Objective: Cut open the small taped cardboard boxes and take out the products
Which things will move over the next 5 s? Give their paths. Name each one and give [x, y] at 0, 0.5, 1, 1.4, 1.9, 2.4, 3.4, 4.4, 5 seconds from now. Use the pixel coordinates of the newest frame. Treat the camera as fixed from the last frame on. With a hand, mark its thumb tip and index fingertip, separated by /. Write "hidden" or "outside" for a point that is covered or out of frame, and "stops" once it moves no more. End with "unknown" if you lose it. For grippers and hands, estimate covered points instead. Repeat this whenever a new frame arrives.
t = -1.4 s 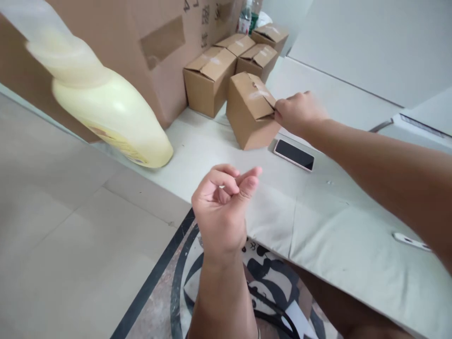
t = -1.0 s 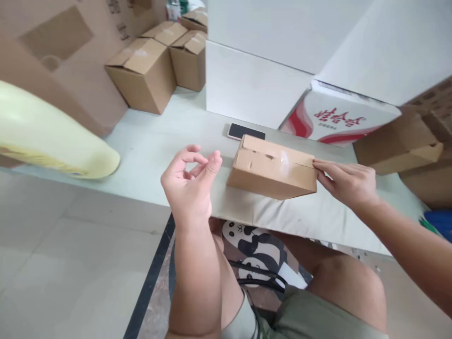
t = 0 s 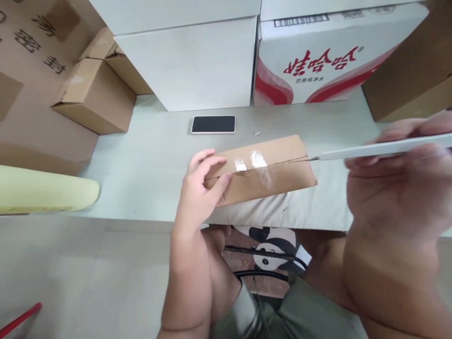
small taped cardboard box: [260, 169] [262, 175] [264, 174] [262, 173] [264, 173] [271, 174] [283, 177] [307, 182] [323, 175]
white utility knife: [385, 148] [316, 145] [352, 152] [367, 154] [381, 154] outside [340, 150] stops
yellow product box: hidden hidden hidden hidden hidden hidden [263, 183] [290, 174] hidden
left hand: [229, 173]/[226, 162] [237, 185]/[235, 170] [236, 184]/[234, 170] [236, 182]/[233, 168] [235, 180]/[232, 170] [232, 179]/[225, 174] [199, 168]/[208, 188] [280, 180]/[289, 183] [280, 172]/[285, 169]
right hand: [403, 140]/[399, 144] [317, 152]/[325, 150] [312, 155]/[323, 147] [322, 154]/[337, 154] [329, 153]/[340, 153] [446, 152]/[449, 148] [368, 190]/[326, 178] [381, 190]/[331, 179] [320, 221]/[330, 141]

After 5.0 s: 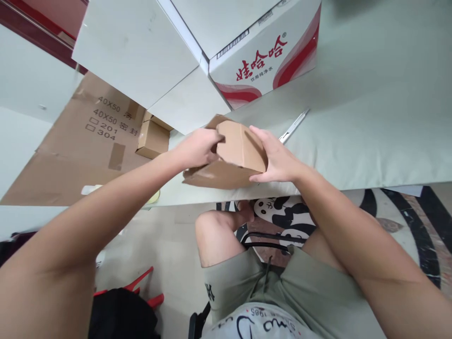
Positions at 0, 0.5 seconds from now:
left hand: [219, 158]/[224, 155] [235, 159]/[241, 162]

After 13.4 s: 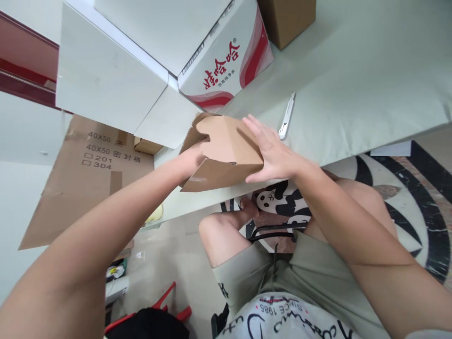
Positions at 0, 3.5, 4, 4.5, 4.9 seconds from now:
small taped cardboard box: [222, 153] [302, 42] [228, 35] hidden hidden
right hand: [244, 186]/[236, 123] [299, 88]/outside [253, 73]/[256, 67] [170, 157]/[170, 157] [139, 145]/[148, 141]

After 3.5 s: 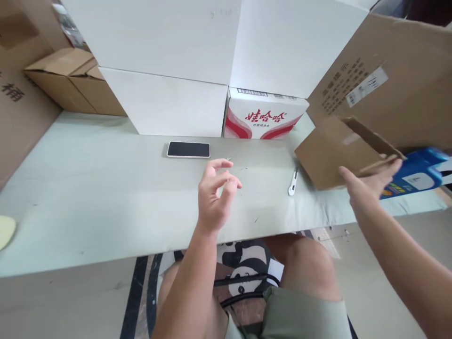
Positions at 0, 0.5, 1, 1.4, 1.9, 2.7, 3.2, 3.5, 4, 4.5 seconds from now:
small taped cardboard box: [343, 153] [302, 115] hidden hidden hidden [318, 123] stops
small taped cardboard box: [101, 92] [101, 92] [101, 92] [98, 94] [80, 121] [243, 180] [301, 184] [305, 187] stops
white utility knife: [293, 182] [293, 182] hidden hidden hidden [297, 185] [315, 187] [335, 189] [336, 189] [338, 195]
left hand: [233, 176]/[241, 191] [231, 167]/[238, 179] [146, 172]/[156, 186] [124, 173]/[131, 183] [72, 187]/[81, 188] [216, 175]/[201, 174] [275, 194]/[269, 179] [280, 197]/[276, 184] stops
right hand: [337, 174]/[403, 163] [286, 140]/[287, 138] [153, 145]/[149, 145] [79, 87]/[103, 96] [101, 135]/[97, 122] [300, 181]/[298, 172] unknown

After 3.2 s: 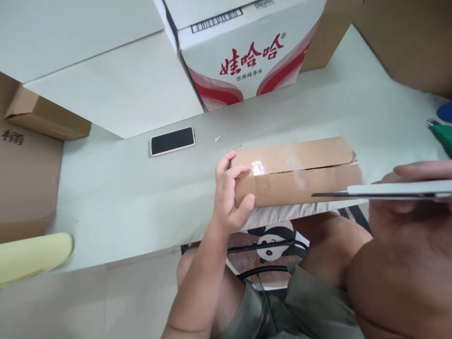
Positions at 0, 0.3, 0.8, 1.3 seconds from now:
white utility knife: [328, 169] [356, 187] [358, 187] [364, 194]
left hand: [255, 196]/[250, 171] [264, 199]/[259, 178] stops

